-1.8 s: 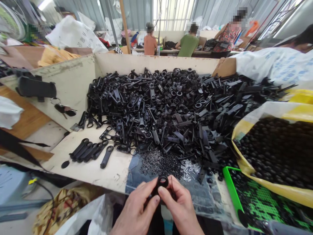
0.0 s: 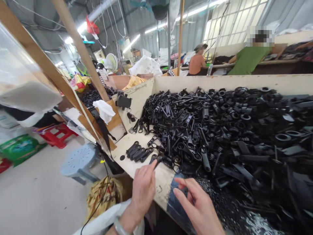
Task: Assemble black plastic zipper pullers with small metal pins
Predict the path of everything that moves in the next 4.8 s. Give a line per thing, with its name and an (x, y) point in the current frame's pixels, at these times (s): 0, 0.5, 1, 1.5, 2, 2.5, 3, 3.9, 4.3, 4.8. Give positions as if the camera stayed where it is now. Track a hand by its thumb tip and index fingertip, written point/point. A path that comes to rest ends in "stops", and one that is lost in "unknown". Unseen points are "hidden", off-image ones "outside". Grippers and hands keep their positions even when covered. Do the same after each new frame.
black plastic ring-ended puller: (156, 161) (148, 155) (145, 160) stops
black plastic ring-ended puller: (167, 163) (164, 161) (193, 145) (206, 156) (218, 171) (227, 186) (217, 197) (200, 186) (200, 159) (199, 166)
left hand: (153, 171)/(157, 162) (149, 158)/(150, 152) (157, 161)/(158, 153) (208, 155)/(207, 157) (207, 159)/(201, 155) (192, 148)/(189, 140) (210, 205)/(216, 216) (202, 185)/(202, 187) (204, 160)/(204, 160) (201, 164)/(201, 166)
right hand: (176, 187)/(174, 178) (168, 165)/(165, 164) (193, 151)/(192, 152) (205, 150)/(204, 146) (212, 176)/(206, 163) (220, 185)/(212, 179) (236, 188)/(230, 182) (209, 148)/(204, 150) (227, 152)/(223, 154) (212, 146)/(211, 149)

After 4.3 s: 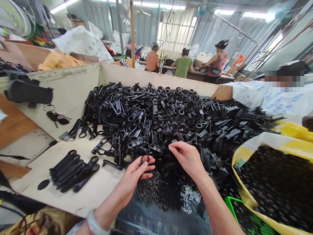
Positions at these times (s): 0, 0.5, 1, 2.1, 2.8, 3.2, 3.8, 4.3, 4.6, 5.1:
black plastic ring-ended puller: (142, 168) (142, 176) (135, 174) (161, 217) (160, 221) (159, 222) (157, 221) (160, 216) (160, 216) (151, 216)
small black plastic insert: hidden (160, 142) (168, 157) (166, 212) (164, 212) (163, 215) (161, 214) hidden hidden hidden
left hand: (151, 161)/(153, 159) (149, 166)/(151, 165) (144, 165)/(146, 163) (162, 222)/(171, 208) (168, 217)/(171, 216) (168, 217)/(170, 220) (167, 214)/(168, 220) (164, 213)/(166, 208) (164, 212)/(168, 209) (157, 208)/(160, 208)
right hand: (170, 146)/(167, 148) (160, 143)/(159, 145) (172, 161)/(169, 161) (170, 219)/(167, 207) (169, 222)/(166, 214) (170, 227)/(166, 216) (169, 225)/(163, 216) (169, 223)/(162, 205) (171, 225)/(162, 206) (168, 215)/(163, 200)

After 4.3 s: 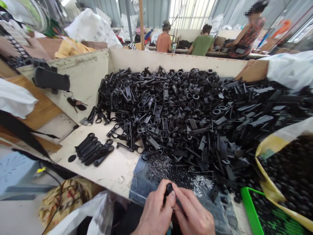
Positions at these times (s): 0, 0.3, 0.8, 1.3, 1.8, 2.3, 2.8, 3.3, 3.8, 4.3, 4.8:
black plastic ring-ended puller: (168, 194) (168, 194) (160, 192) (169, 215) (167, 206) (164, 228) (160, 219) (158, 222) (156, 216) (156, 210) (154, 187)
left hand: (172, 191)/(174, 188) (172, 190)/(176, 189) (165, 186)/(169, 187) (171, 225)/(171, 212) (178, 217)/(171, 199) outside/(170, 227) (170, 231)/(168, 216) outside/(165, 223) (164, 227)/(162, 209) (162, 223)/(160, 210) (152, 186)/(153, 189)
right hand: (177, 200)/(171, 185) (178, 202)/(170, 186) (176, 193)/(171, 180) (177, 212)/(166, 201) (173, 195)/(163, 190) (172, 229)/(166, 208) (167, 209)/(160, 207) (161, 216)/(158, 211) (158, 208)/(157, 207) (164, 205)/(160, 207) (176, 201)/(170, 200)

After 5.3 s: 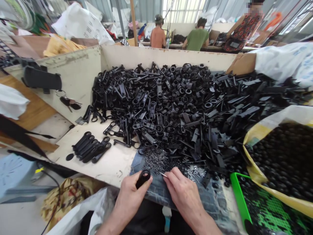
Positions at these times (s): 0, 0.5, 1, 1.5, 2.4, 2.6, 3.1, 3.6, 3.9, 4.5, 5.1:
black plastic ring-ended puller: (142, 180) (147, 182) (149, 184) (149, 182) (158, 195) (158, 195) (158, 191) (158, 190) (155, 189) (155, 187) (154, 186)
small metal pin: (163, 174) (163, 183) (164, 185) (163, 183) (170, 189) (165, 192) (162, 189) (161, 193) (161, 198) (166, 186) (161, 191)
left hand: (151, 177)/(147, 186) (160, 180)/(157, 187) (163, 182)/(160, 188) (163, 182)/(159, 187) (164, 209)/(166, 190) (161, 215)/(158, 184) (160, 209)/(164, 196) (163, 195)/(164, 193) (162, 187)/(163, 194) (162, 185)/(162, 188) (161, 184)/(161, 189)
right hand: (167, 175)/(164, 180) (164, 181)/(160, 184) (165, 181)/(162, 185) (165, 183)/(162, 186) (170, 190)/(169, 190) (166, 193)/(163, 191) (165, 189)/(162, 189) (167, 192)/(161, 198) (167, 195)/(158, 191) (177, 197)/(163, 181) (171, 198)/(158, 195)

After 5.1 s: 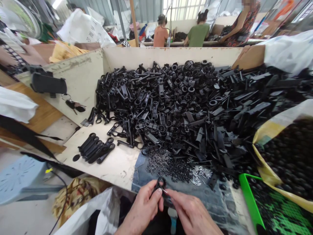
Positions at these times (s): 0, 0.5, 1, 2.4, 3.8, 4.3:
black plastic ring-ended puller: (158, 187) (157, 187) (142, 176) (158, 178) (171, 201) (161, 191)
small metal pin: (165, 191) (162, 190) (179, 193) hidden hidden hidden
left hand: (165, 185)/(165, 189) (164, 184)/(162, 194) (152, 178)/(147, 173) (160, 167)/(155, 161) (175, 215)/(178, 217) (170, 202)/(173, 189)
right hand: (175, 199)/(162, 196) (174, 199)/(161, 198) (187, 199)/(177, 194) (175, 190)/(172, 178) (158, 201)/(154, 191) (157, 192)/(152, 182)

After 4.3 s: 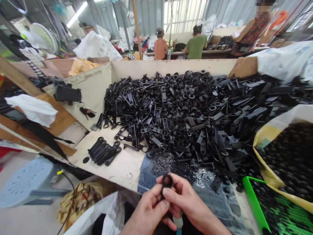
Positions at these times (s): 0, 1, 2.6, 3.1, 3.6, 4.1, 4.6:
black plastic ring-ended puller: (166, 187) (138, 176) (116, 158) stops
black plastic ring-ended puller: hidden hidden (155, 178) (162, 183) (163, 186) (170, 186) (173, 194)
small black plastic insert: hidden hidden hidden hidden (178, 157) (174, 183) (178, 192)
left hand: (174, 198)/(177, 189) (139, 173)/(143, 170) (153, 167)/(159, 172) (164, 165)/(170, 170) (164, 169)/(169, 172) (181, 192)/(180, 187) (181, 200)/(181, 197)
right hand: (162, 190)/(156, 183) (154, 178)/(151, 188) unknown

